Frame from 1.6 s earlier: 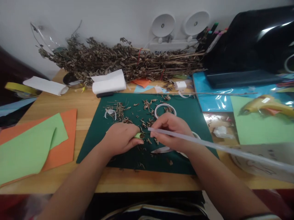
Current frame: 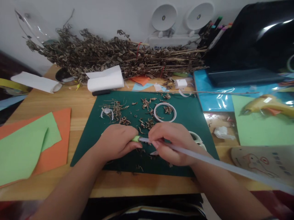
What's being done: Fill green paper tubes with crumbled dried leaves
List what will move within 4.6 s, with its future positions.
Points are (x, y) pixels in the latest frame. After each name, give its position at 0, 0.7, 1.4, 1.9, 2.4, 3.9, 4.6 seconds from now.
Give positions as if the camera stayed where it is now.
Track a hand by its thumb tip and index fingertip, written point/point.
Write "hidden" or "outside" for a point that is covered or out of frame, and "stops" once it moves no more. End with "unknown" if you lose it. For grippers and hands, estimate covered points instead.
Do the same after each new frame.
green paper tube: (136, 139) (137, 142) (136, 147) (131, 146) (130, 158) (131, 155) (130, 158)
long translucent glue stick: (207, 159) (211, 163) (201, 151) (191, 144) (147, 167) (143, 174) (173, 216)
left hand: (143, 147)/(134, 140) (144, 150)/(135, 142) (138, 147)/(132, 147) (132, 142)/(132, 143) (142, 148)/(130, 155) (140, 146)/(130, 154) (141, 150)/(131, 156)
right hand: (160, 143)/(154, 147) (162, 146)/(158, 152) (159, 148)/(160, 153) (164, 155)/(163, 149) (155, 210)/(156, 185) (154, 218)/(152, 187) (137, 195)/(144, 177)

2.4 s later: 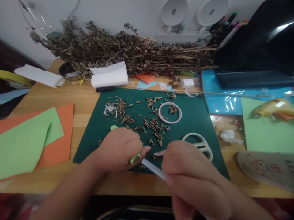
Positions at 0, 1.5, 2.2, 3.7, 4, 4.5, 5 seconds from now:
long translucent glue stick: (158, 172) (153, 175) outside outside (147, 175) outside (187, 217)
right hand: (165, 218)/(164, 190) outside/(160, 191) (144, 199)/(151, 180) (154, 215)/(153, 183) (156, 219)/(155, 188) (153, 212)/(152, 183) (155, 209)/(155, 185)

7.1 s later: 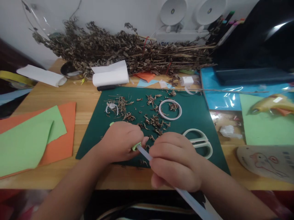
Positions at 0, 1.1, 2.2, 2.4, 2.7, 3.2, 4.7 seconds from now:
long translucent glue stick: (183, 194) (152, 163) (181, 188) (181, 187) (180, 188) (182, 183) (188, 182)
right hand: (157, 187)/(156, 171) (156, 197)/(158, 174) (150, 181)/(152, 166) (149, 180)/(153, 166) (147, 177)/(151, 166) (144, 178)/(156, 160) (148, 167)/(149, 160)

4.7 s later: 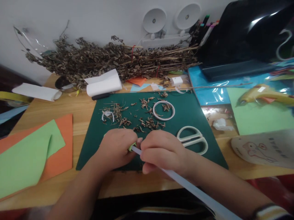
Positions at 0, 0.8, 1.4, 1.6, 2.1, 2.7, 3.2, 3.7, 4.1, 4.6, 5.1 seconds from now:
long translucent glue stick: (177, 178) (180, 188) (180, 184) (180, 183) (178, 182) (179, 181) (183, 178) (182, 179) (168, 181) (181, 180) (178, 177)
right hand: (140, 169)/(143, 162) (148, 180)/(149, 167) (146, 179)/(148, 164) (146, 176)/(149, 163) (145, 178)/(147, 164) (147, 177)/(148, 164) (149, 171)/(144, 158) (142, 174)/(142, 159) (141, 176)/(141, 159) (144, 177)/(144, 159) (142, 175)/(142, 158)

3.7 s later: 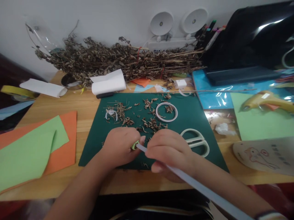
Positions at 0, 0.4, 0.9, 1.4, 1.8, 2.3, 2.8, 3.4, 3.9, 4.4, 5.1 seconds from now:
green paper tube: (135, 145) (133, 143) (135, 143) (133, 143) (133, 144) (135, 145) (124, 162) hidden hidden hidden hidden
long translucent glue stick: (186, 178) (171, 179) (183, 180) (181, 178) (177, 179) (191, 178) hidden hidden hidden hidden hidden
left hand: (144, 138)/(134, 147) (143, 137)/(133, 146) (143, 137)/(133, 145) (143, 136)/(133, 145) (144, 138)/(134, 145) (144, 140)/(136, 146) (143, 157)/(129, 168) unknown
right hand: (148, 171)/(146, 157) (146, 174)/(145, 157) (149, 174)/(148, 158) (147, 172)/(146, 157) (145, 173)/(145, 158) (155, 176)/(150, 159) unknown

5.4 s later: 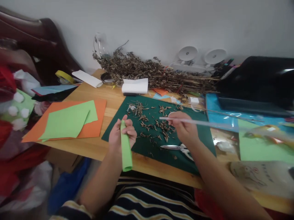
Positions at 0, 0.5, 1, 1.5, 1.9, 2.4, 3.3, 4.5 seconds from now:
green paper tube: (125, 145) (138, 127) (180, 136) (150, 105) (148, 115) (151, 123) (156, 122) (158, 122)
long translucent glue stick: (211, 125) (170, 134) stops
pinch of dried leaves: hidden hidden hidden hidden (160, 125) (168, 114) (174, 106) (182, 102)
left hand: (124, 119)/(127, 116) (131, 114)/(135, 113) (159, 120)/(157, 117) (159, 112)/(153, 115) (154, 115)/(148, 119) (157, 123)/(153, 125) (160, 125)/(152, 127) (161, 125)/(154, 128)
right hand: (176, 118)/(169, 117) (170, 124)/(164, 116) (174, 136)/(172, 129) (164, 122)/(165, 114) (162, 126)/(163, 125) (164, 112)/(164, 113) (172, 106)/(173, 106) (182, 102)/(181, 102)

